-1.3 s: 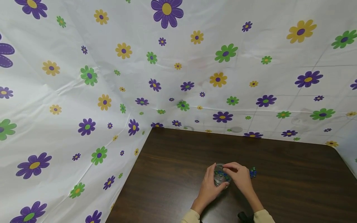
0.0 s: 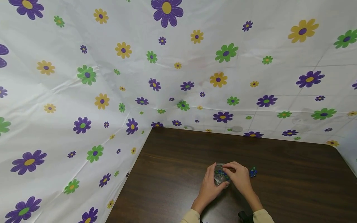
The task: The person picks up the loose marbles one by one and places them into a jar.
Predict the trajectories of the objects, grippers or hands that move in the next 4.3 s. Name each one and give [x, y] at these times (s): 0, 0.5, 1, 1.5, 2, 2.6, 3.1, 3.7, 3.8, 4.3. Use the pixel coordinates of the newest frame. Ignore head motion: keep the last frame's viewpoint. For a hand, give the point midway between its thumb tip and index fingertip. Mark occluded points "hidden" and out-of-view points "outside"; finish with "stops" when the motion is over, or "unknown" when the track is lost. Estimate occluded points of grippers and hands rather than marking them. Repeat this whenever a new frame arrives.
right hand: [226, 169] [227, 168] [234, 166] [249, 165] [259, 168] [261, 170] [261, 173] [259, 175] stops

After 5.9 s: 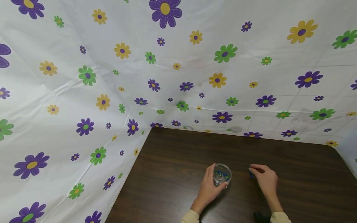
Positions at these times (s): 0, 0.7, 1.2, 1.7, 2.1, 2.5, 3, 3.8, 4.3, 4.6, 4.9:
blue glass marble: [249, 167] [231, 168] [227, 168] [225, 169] [225, 169] [225, 168] hidden hidden hidden hidden hidden
right hand: [254, 168] [235, 168] [230, 169] [228, 170] [228, 170] [228, 169] [229, 169] [255, 172] [257, 177] stops

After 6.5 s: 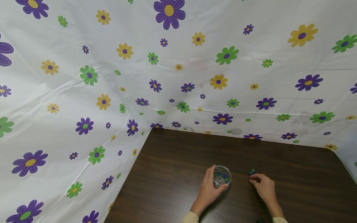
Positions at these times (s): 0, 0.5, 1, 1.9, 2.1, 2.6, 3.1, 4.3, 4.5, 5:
blue glass marble: [250, 178] [250, 177] [243, 172] [230, 169] [228, 170] [223, 171] [222, 171] [222, 172] [222, 172] hidden
right hand: [254, 180] [254, 179] [247, 172] [234, 169] [232, 170] [227, 172] stops

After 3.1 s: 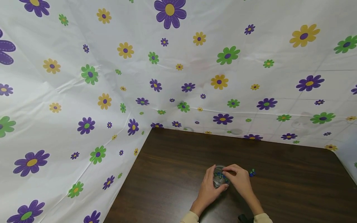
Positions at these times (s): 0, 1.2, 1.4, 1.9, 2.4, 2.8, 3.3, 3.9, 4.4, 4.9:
right hand: [226, 172] [226, 173] [226, 173] [227, 171] [235, 167] [243, 168] [252, 171] [255, 175] stops

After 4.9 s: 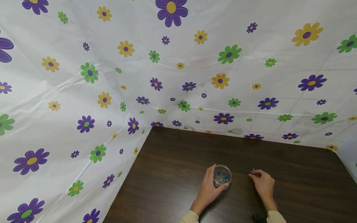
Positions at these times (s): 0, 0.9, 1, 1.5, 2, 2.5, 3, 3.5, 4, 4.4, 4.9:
dark blue glass marble: [250, 174] [251, 174] [252, 174] [251, 174] [245, 172] [234, 168] [226, 169] [222, 170] stops
right hand: [255, 175] [254, 176] [255, 176] [255, 175] [249, 173] [238, 168] [229, 169] [226, 171] stops

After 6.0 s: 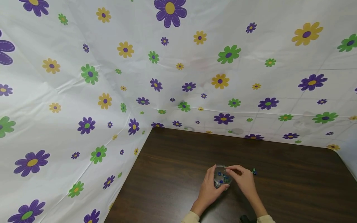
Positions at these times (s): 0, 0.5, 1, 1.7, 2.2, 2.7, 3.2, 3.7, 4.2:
right hand: [230, 170] [247, 167] [257, 169] [263, 172] [261, 173] stops

